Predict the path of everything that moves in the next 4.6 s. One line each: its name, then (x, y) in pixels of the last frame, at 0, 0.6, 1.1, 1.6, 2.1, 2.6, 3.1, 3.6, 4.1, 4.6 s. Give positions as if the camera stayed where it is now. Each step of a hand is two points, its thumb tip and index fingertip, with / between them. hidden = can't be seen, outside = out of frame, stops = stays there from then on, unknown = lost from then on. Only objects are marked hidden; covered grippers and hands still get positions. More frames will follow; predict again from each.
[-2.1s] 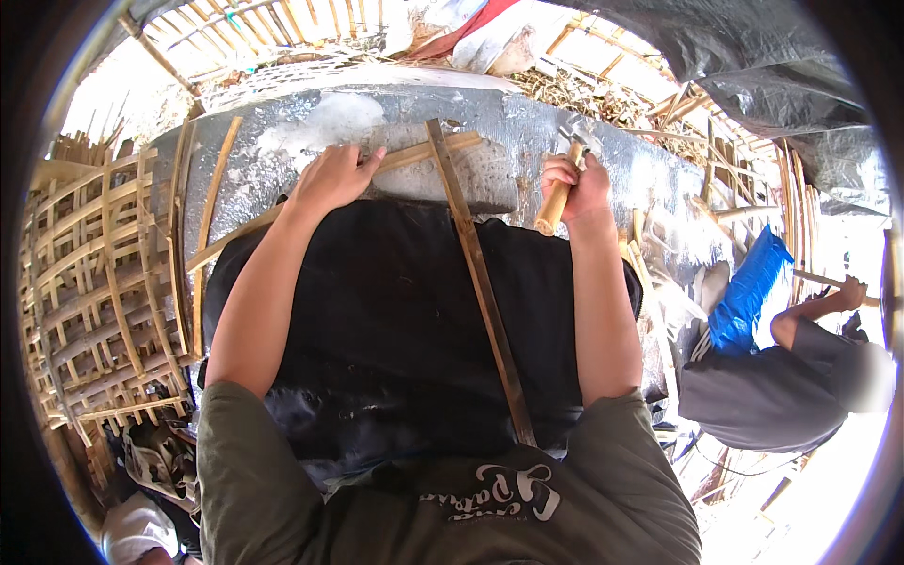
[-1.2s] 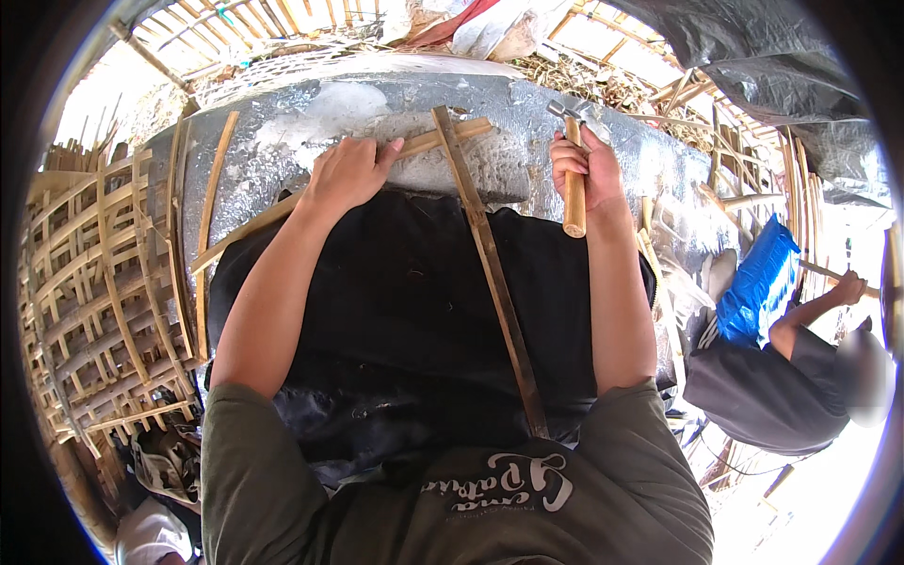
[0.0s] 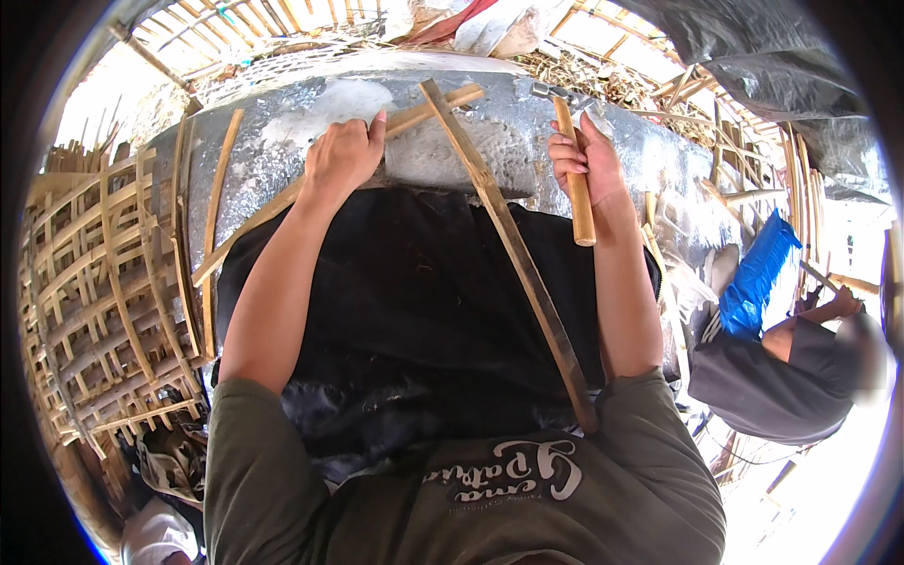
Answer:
ball-peen hammer with wooden handle: (573, 161) (571, 162) (567, 167) (555, 139) (584, 158) (628, 166) (751, 165) (560, 119) (519, 133) (589, 171)
two bamboo strips joined in a cross: (439, 106) (434, 108) (434, 108) (453, 94) (478, 72) (449, 50) (469, 72) (471, 91) (439, 102) (467, 72)
left hand: (384, 116)/(358, 146) (382, 119)/(357, 148) (383, 118)/(359, 149) (399, 100)/(373, 126) (424, 71)/(391, 91) (394, 58)/(370, 84) (437, 81)/(428, 121) (436, 140)/(420, 136) (412, 156)/(404, 159) (404, 100)/(399, 101)
right hand: (582, 111)/(556, 125) (580, 105)/(552, 123) (563, 110)/(542, 126) (503, 157)/(546, 138) (545, 205)/(591, 170) (599, 211)/(642, 177) (728, 171)/(721, 178) (547, 128)/(552, 141) (509, 143)/(523, 151) (584, 204)/(584, 221)

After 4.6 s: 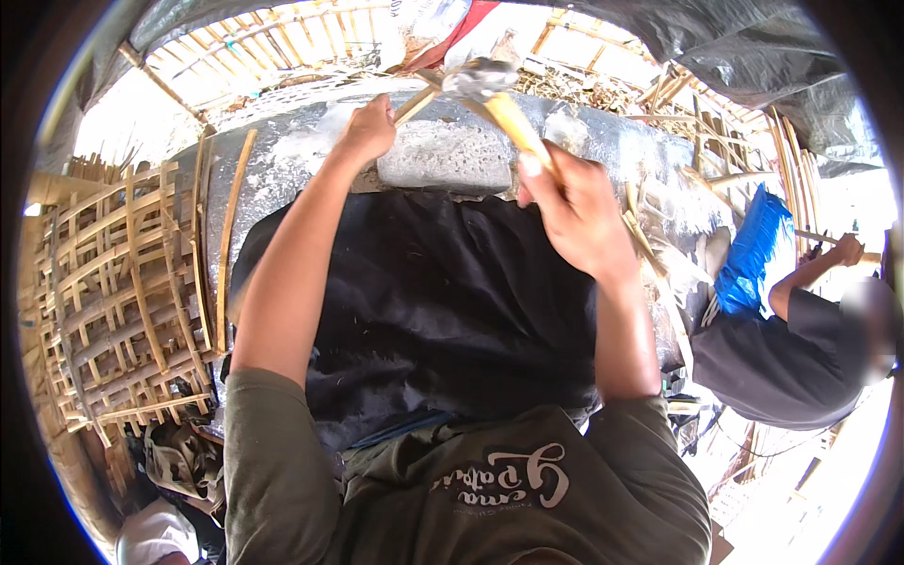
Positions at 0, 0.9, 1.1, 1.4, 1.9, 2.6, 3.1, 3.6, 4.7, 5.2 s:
ball-peen hammer with wooden handle: (525, 138) (470, 322) (465, 326) (460, 328) (448, 334) (450, 328) (449, 328) (464, 329) (547, 384) (508, 381)
two bamboo strips joined in a cross: (438, 85) (458, 117) (460, 119) (477, 116) (486, 125) stops
left hand: (390, 115)/(387, 116) (417, 139)/(410, 123) (416, 143)/(409, 125) (425, 140)/(419, 122) (437, 143)/(433, 128) (433, 144)/(415, 132) (434, 135)/(408, 107) (419, 122)/(409, 113) (485, 366)/(492, 348) (226, 286)/(212, 279)
right hand: (523, 163)/(532, 183) (486, 313)/(437, 348) (479, 317)/(431, 351) (474, 322)/(428, 355) (459, 327)/(418, 363) (461, 324)/(421, 359) (458, 323)/(419, 357) (478, 321)/(424, 359) (555, 391)/(511, 394) (525, 387)/(481, 391)

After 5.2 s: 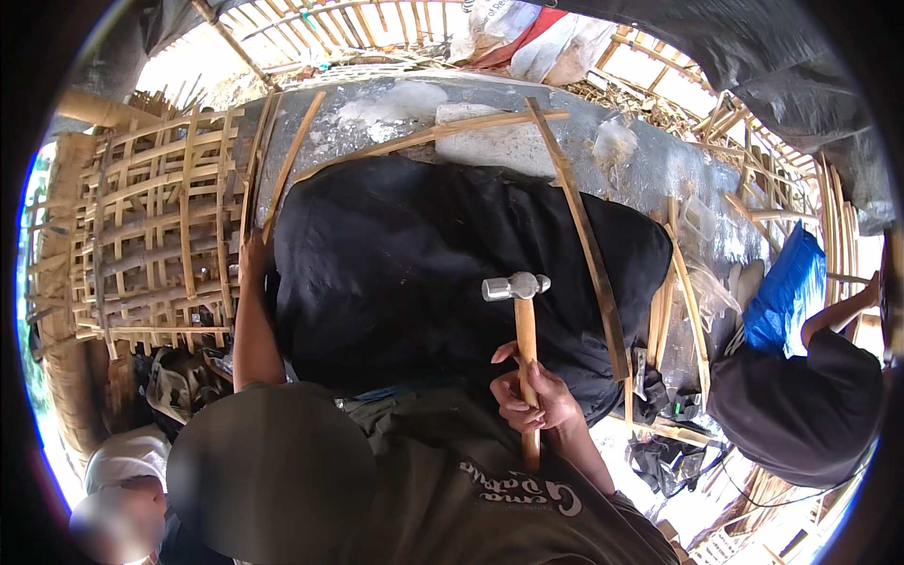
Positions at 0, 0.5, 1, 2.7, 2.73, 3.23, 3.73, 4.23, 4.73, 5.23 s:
ball-peen hammer with wooden handle: (527, 353) (523, 351) (597, 363) (664, 369) stops
light bamboo strip: (285, 169) (277, 164) (377, 176) (545, 252) (545, 252) (539, 247) (540, 249) (545, 249) (548, 246) (570, 258)
left hand: (277, 231)/(264, 223) (260, 217)/(262, 218) (400, 214)/(410, 210) (560, 300)/(559, 300) (560, 301)/(559, 301) (545, 308)/(528, 308) (509, 148)/(496, 107) (533, 149)/(512, 99) (532, 146)/(514, 96) (529, 139)/(509, 98)
right hand: (542, 361)/(498, 358) (538, 349)/(496, 346) (608, 394)/(563, 378) (645, 357)/(653, 357) (645, 356)/(653, 356) (630, 355)/(643, 354) (621, 361)/(643, 351) (619, 369)/(647, 357) stops

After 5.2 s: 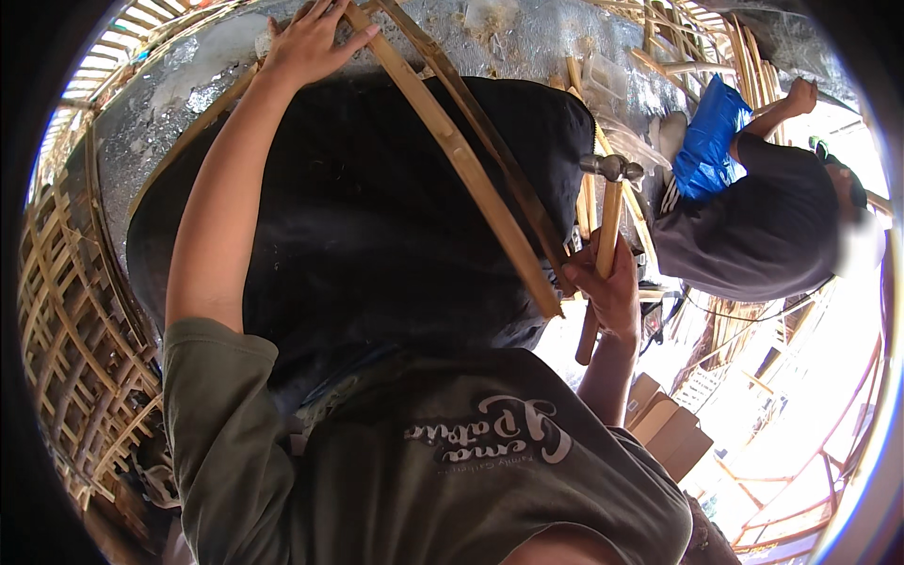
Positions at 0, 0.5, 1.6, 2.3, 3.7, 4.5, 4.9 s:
ball-peen hammer with wooden handle: (606, 251) (605, 252) (658, 275) (543, 297) (539, 283) stops
light bamboo strip: (459, 153) (443, 160) (454, 151) (437, 156) (426, 152) stops
left hand: (371, 34)/outside (373, 33)/outside (373, 40)/(353, 1) (375, 42)/outside (378, 41)/outside stops
right hand: (566, 267)/(592, 248) (564, 266)/(591, 246) (642, 261)/(637, 256) (523, 319)/(528, 301) (508, 309)/(516, 289) stops

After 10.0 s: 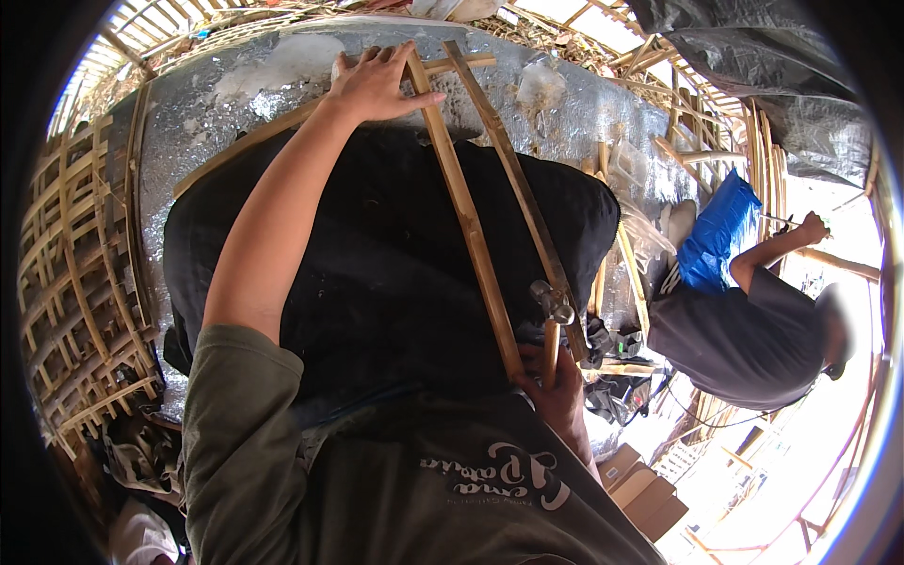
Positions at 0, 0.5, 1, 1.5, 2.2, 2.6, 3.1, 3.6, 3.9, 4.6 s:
ball-peen hammer with wooden handle: (551, 350) (550, 351) (550, 350) (553, 348) (547, 349) (544, 352) (585, 397) (622, 294) (593, 232) (548, 157)
light bamboo strip: (468, 216) (469, 218) (470, 215) (469, 216) (467, 215) (468, 219) (453, 226) (431, 228) (424, 225) hidden
left hand: (436, 102)/(409, 42) (424, 49)/(405, 38) (420, 34)/(392, 30) (435, 89)/(413, 41) (434, 87)/(409, 35) (437, 108)/(415, 39) (433, 105)/(410, 38) (422, 103)/(400, 36) (419, 105)/(399, 37) unknown
right hand: (513, 376)/(528, 347) (512, 378)/(526, 350) (512, 379)/(526, 349) (515, 375)/(529, 346) (511, 378)/(524, 349) (514, 376)/(526, 352) (562, 406)/(579, 382) (614, 296)/(614, 300) (579, 247)/(585, 239) (548, 168)/(554, 162)

